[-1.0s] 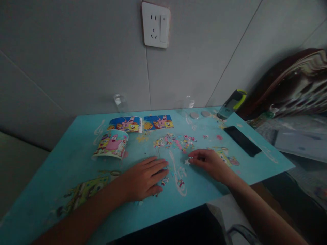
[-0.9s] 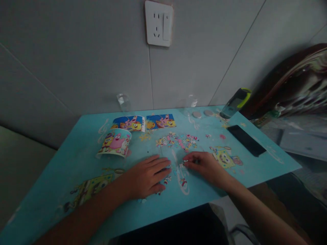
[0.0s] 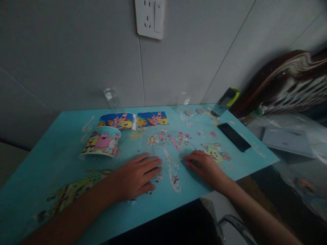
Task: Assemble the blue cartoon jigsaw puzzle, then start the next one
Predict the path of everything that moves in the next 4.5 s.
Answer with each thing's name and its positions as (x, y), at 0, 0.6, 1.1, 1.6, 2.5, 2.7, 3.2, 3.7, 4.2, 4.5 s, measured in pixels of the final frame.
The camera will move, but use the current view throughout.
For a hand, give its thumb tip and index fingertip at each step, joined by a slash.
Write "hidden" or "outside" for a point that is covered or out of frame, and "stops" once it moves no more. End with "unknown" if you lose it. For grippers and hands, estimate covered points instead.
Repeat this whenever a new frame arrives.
small whitish puzzle piece: (184, 159) (203, 145) (196, 149) hidden hidden hidden hidden hidden hidden hidden
left hand: (154, 186)/(163, 171) (153, 185)/(162, 171) (153, 185)/(162, 171) (154, 186)/(163, 171) (156, 196)/(167, 182) (156, 199)/(166, 184) (156, 204)/(164, 186) (155, 194)/(163, 175) (154, 192)/(162, 172) (152, 195)/(162, 173)
right hand: (188, 163)/(183, 160) (207, 148)/(206, 146) (201, 152)/(199, 152) (180, 174)/(173, 175) (212, 151)/(211, 148) (209, 150)/(208, 147) (209, 150)/(210, 147) (200, 148)/(198, 148) (194, 138)/(192, 138) (200, 143)/(199, 143)

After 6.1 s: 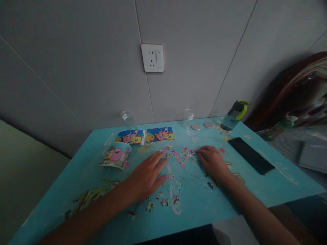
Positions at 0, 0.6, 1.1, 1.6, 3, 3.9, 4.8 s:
pile of pink puzzle pieces: (178, 154) (178, 155) (178, 155) (177, 156) (170, 155) (177, 153) (186, 153)
left hand: (165, 177)/(168, 160) (174, 173)/(172, 156) (179, 168)/(176, 154) (182, 171)/(177, 155) (147, 159)/(156, 151) (165, 174)/(168, 156) (184, 159)/(181, 146)
right hand: (200, 155)/(196, 153) (200, 161)/(190, 155) (197, 162)/(189, 155) (192, 167)/(186, 159) (192, 169)/(185, 156) (190, 175)/(182, 164) (193, 176)/(186, 161)

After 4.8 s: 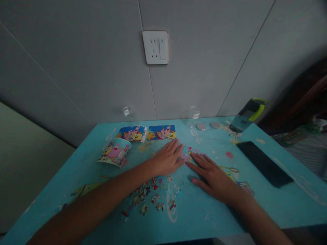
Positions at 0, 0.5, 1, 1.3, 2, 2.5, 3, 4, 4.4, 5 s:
pile of pink puzzle pieces: (188, 154) (197, 156) (218, 157) (208, 158) stops
left hand: (186, 161)/(183, 146) (198, 168)/(194, 151) unknown
right hand: (194, 181)/(187, 163) (203, 185)/(196, 167) (227, 181)/(216, 166) (222, 180)/(212, 163) (144, 189)/(134, 180) (161, 176)/(151, 170) (154, 173)/(148, 170) (147, 182)/(144, 182) (147, 183)/(146, 184) (143, 157)/(144, 154)

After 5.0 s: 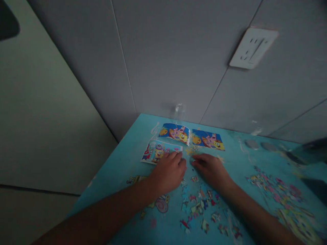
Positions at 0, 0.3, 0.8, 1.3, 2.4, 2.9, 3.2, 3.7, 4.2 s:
right hand: (194, 163)/(192, 159) (207, 165)/(205, 158) (221, 175)/(217, 167) (220, 177)/(214, 172) (231, 183)/(227, 182) (222, 208)/(221, 205) stops

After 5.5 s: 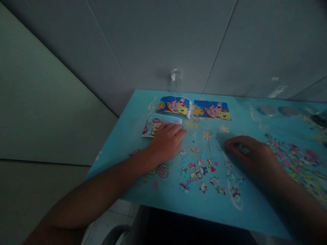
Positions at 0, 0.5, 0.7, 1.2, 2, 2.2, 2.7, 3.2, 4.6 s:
curled SpongeBob and Patrick picture card: (162, 127) (162, 127) (162, 127) (165, 129) (165, 129) (165, 129) (165, 129) (168, 133) (167, 130)
left hand: (182, 140)/(187, 135) (178, 138)/(182, 137) (178, 138)/(182, 138) (182, 138)/(187, 134) (195, 183)/(194, 174) (193, 208)/(194, 183) (194, 181)/(188, 166) (171, 164)/(166, 145) (173, 215)/(181, 199)
right hand: (231, 148)/(227, 146) (232, 149)/(228, 147) (231, 149)/(227, 148) (231, 148)/(225, 146) (210, 173)/(205, 168) (207, 175)/(203, 170) (213, 174)/(209, 168) unknown

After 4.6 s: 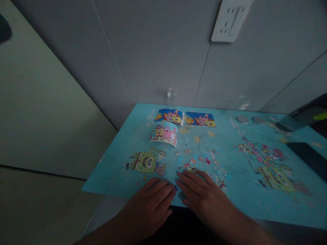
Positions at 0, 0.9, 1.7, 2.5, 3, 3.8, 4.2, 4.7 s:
light blue puzzle piece: hidden hidden hidden (229, 176) (229, 176) (229, 176) (228, 176) (224, 152)
left hand: (170, 208)/(177, 193) (183, 147)/(187, 144) (184, 148)/(188, 142) (180, 148)/(186, 142) (181, 148)/(186, 142) stops
right hand: (187, 198)/(176, 184) (220, 159)/(209, 151) (223, 147)/(217, 143) (234, 146)/(227, 148) (232, 145)/(224, 146) (242, 174)/(232, 168) (235, 181)/(229, 175) (229, 154)/(225, 154)

